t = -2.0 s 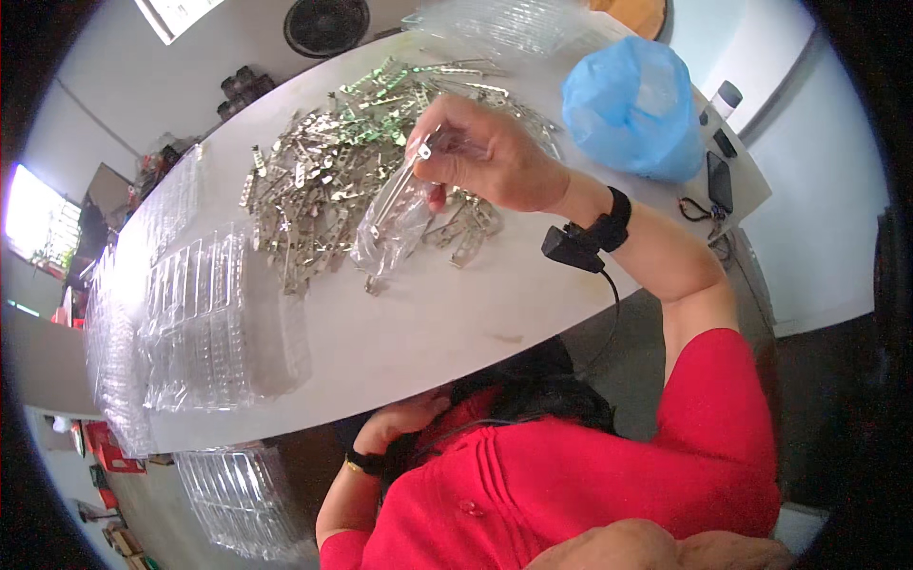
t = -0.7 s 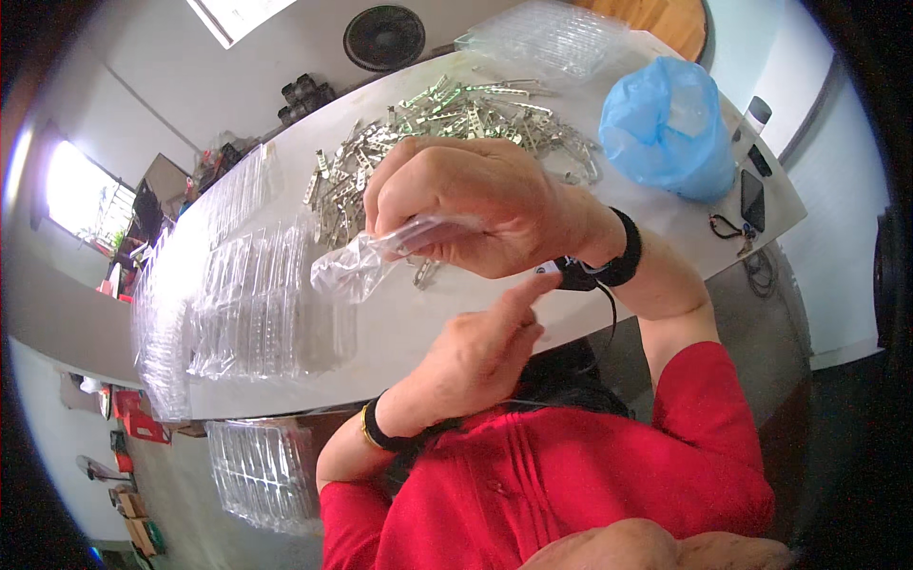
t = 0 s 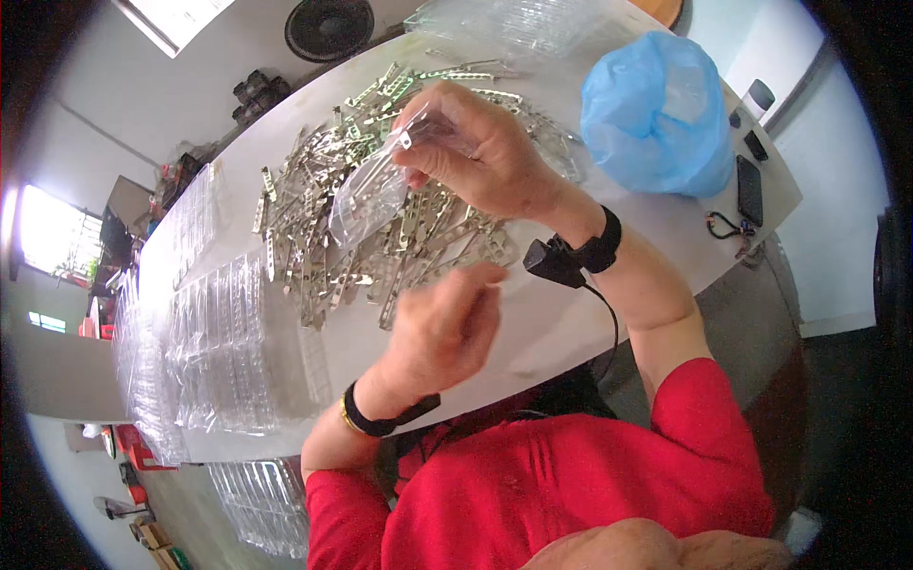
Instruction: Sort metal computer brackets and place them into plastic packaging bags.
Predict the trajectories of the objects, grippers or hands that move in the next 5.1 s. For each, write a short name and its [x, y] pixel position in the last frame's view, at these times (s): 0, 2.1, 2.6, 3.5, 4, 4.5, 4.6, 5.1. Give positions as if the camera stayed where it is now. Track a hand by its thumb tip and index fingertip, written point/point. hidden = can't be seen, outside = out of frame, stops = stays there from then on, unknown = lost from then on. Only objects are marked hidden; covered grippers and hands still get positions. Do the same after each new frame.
small clear plastic bag: [377, 185] [335, 231] [359, 220] [404, 199] [403, 225] [420, 242] [422, 237] [427, 257]
perforated metal bracket: [382, 164] [336, 228] [359, 219] [393, 188] [388, 229] [402, 246] [402, 243] [414, 255]
left hand: [481, 291]/[492, 271] [138, 414]/[129, 394] [141, 289]/[117, 297] [357, 188]/[380, 195] [395, 244]/[405, 248] [407, 264]/[416, 264] [407, 264]/[416, 263] [417, 268]/[425, 266]
right hand: [403, 163]/[401, 136] [344, 213]/[338, 198] [366, 215]/[358, 195] [406, 162]/[410, 159] [397, 194]/[402, 192] [410, 227]/[414, 221] [416, 214]/[420, 209] [415, 232]/[420, 230]

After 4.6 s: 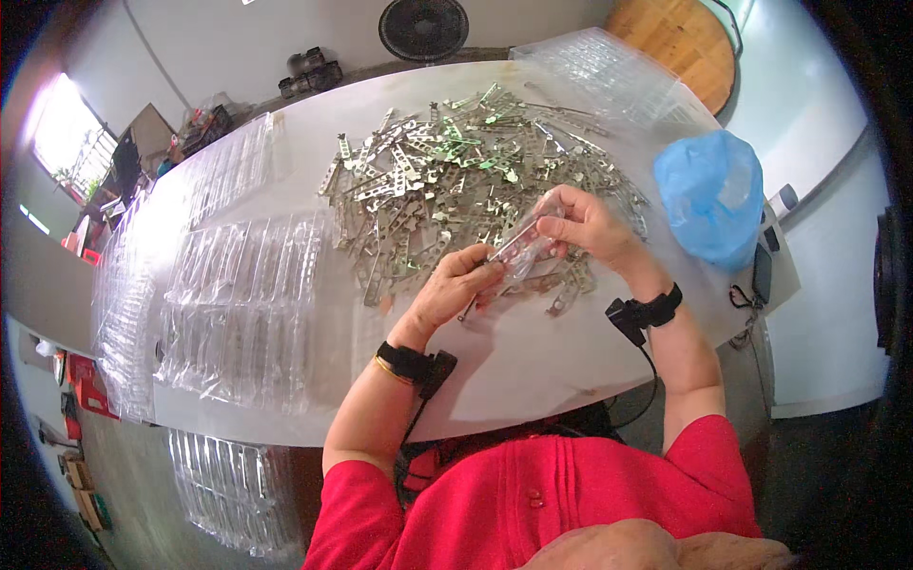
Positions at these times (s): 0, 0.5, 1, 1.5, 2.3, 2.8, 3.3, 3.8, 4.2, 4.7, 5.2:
small clear plastic bag: [528, 247] [524, 266] [524, 251] [520, 249] [509, 236] [518, 223] [536, 216] [403, 193] [214, 314] [234, 329] hidden
perforated metal bracket: [506, 247] [511, 262] [519, 245] [515, 242] [508, 229] [508, 224] [530, 221] [399, 191] [215, 309] [234, 325] hidden
left hand: [503, 268]/[506, 270] [508, 275]/[511, 276] [484, 248]/[490, 244] [488, 241]/[490, 241] [462, 225]/[470, 217] [502, 245]/[507, 245] [517, 239]/[509, 237] [385, 228]/[382, 223] [216, 334]/[212, 337] [233, 344]/[232, 342] [227, 339]/[218, 338]
right hand: [539, 223]/[535, 220] [528, 239]/[527, 239] [549, 215]/[549, 216] [544, 217]/[546, 220] [544, 206]/[547, 209] [518, 224]/[518, 216] [528, 223]/[531, 221] [554, 223]/[549, 216] [586, 224]/[582, 226] [589, 209]/[586, 213] [598, 190]/[596, 194]

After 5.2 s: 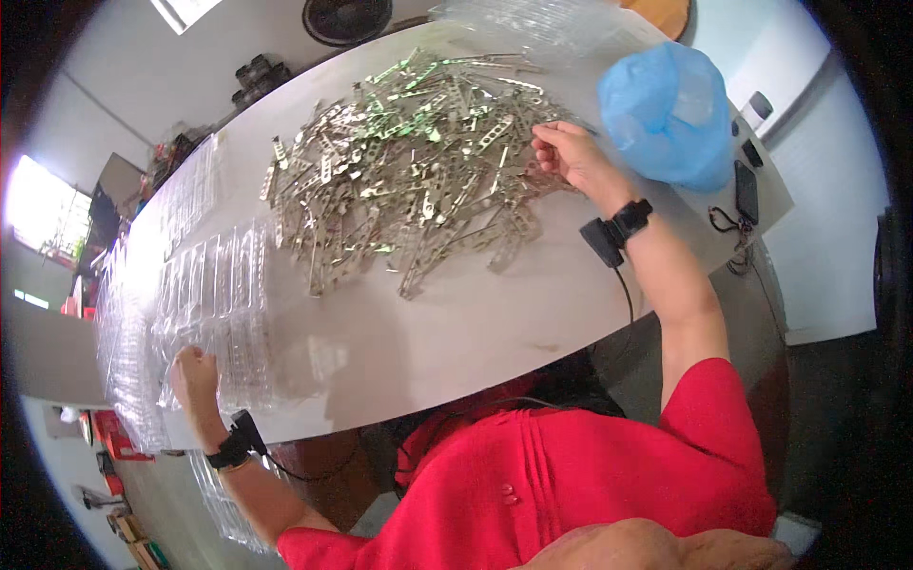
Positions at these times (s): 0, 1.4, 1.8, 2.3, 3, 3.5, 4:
left hand: [207, 355]/[200, 356] [414, 215]/[415, 231] [416, 214]/[417, 227] [412, 216]/[409, 234] stops
right hand: [535, 128]/[535, 133] [567, 118]/[569, 122] [582, 115]/[579, 115] [568, 111]/[570, 112] [406, 117]/[416, 109] [485, 107]/[495, 106] [432, 104]/[438, 111]

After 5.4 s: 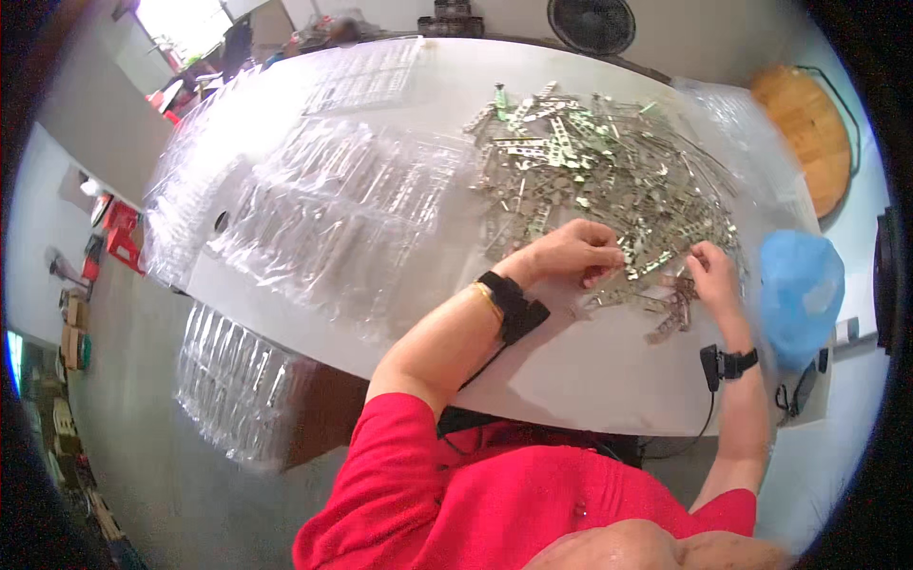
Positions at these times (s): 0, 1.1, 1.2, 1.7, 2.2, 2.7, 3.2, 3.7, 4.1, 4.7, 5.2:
perforated metal bracket: hidden [623, 228] [618, 229] [609, 185] [624, 202] [616, 194] [613, 181] [636, 202] [651, 211] stops
left hand: [625, 255]/[608, 267] [616, 242]/[613, 228] [615, 240]/[612, 234] [610, 212]/[610, 217] [620, 214]/[618, 224] [611, 217]/[613, 226] [601, 211]/[609, 215] [588, 191]/[598, 192] [622, 227]/[628, 225] [621, 221]/[625, 221] [620, 220]/[626, 219]
right hand: [686, 253]/[690, 249] [644, 216]/[653, 216] [642, 216]/[651, 212] [628, 218]/[625, 211] [639, 212]/[639, 216] [633, 215]/[634, 226] [632, 226]/[629, 217] [662, 197]/[661, 202] [662, 206]/[660, 204] [677, 206]/[674, 185] [679, 206]/[672, 191]

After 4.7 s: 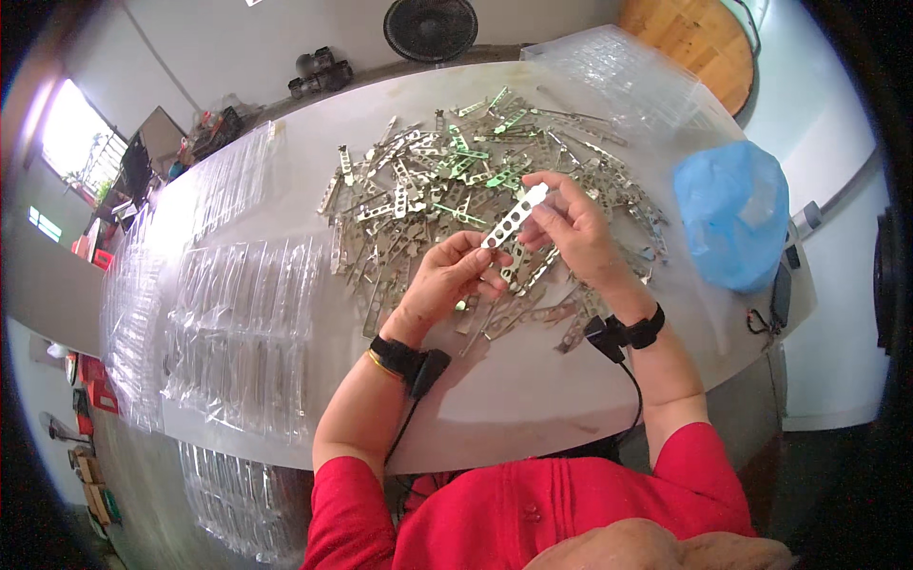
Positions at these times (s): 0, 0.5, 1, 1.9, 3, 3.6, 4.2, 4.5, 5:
perforated metal bracket: [514, 218] [512, 222] [487, 231] [499, 240] [515, 242] [512, 243] [508, 249] [511, 254] [510, 238]
left hand: [484, 248]/[493, 243] [481, 248]/[492, 240] [483, 252]/[487, 252] [496, 267]/[504, 262] [498, 272]/[517, 253] [499, 263]/[514, 252] [499, 264]/[516, 259] [498, 267]/[503, 263] [503, 258]/[500, 254]
right hand: [537, 206]/[527, 184] [538, 206]/[527, 192] [531, 215]/[521, 200] [504, 249]/[501, 252] [528, 217]/[520, 212] [530, 220]/[516, 197] [524, 225]/[511, 212] [523, 229]/[508, 211] [515, 229]/[500, 214]

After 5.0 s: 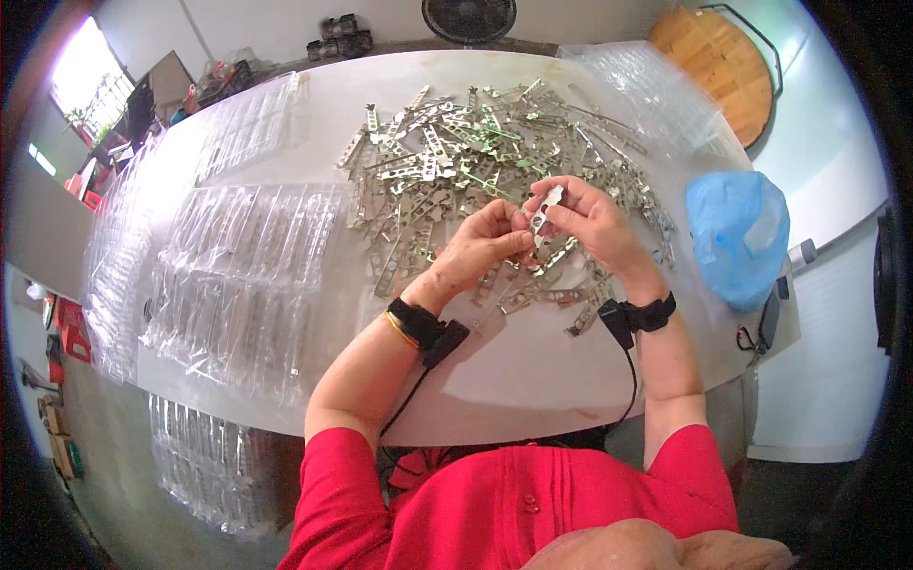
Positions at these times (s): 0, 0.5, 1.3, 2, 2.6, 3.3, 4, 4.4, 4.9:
perforated metal bracket: [541, 217] [474, 191] [457, 193] [473, 195] [483, 199] stops
left hand: [531, 235]/[527, 231] [487, 196]/[487, 193] [481, 185]/[481, 198] [494, 196]/[498, 205] [504, 204]/[501, 217] [500, 203]/[503, 209] [502, 203]/[506, 216] stops
right hand: [548, 208]/[533, 192] [515, 190]/[520, 184] [505, 217]/[517, 216] [513, 222]/[521, 221] [513, 232]/[523, 231] [515, 228]/[521, 230] [519, 217]/[513, 227] [508, 231]/[514, 239] [511, 229]/[507, 236]

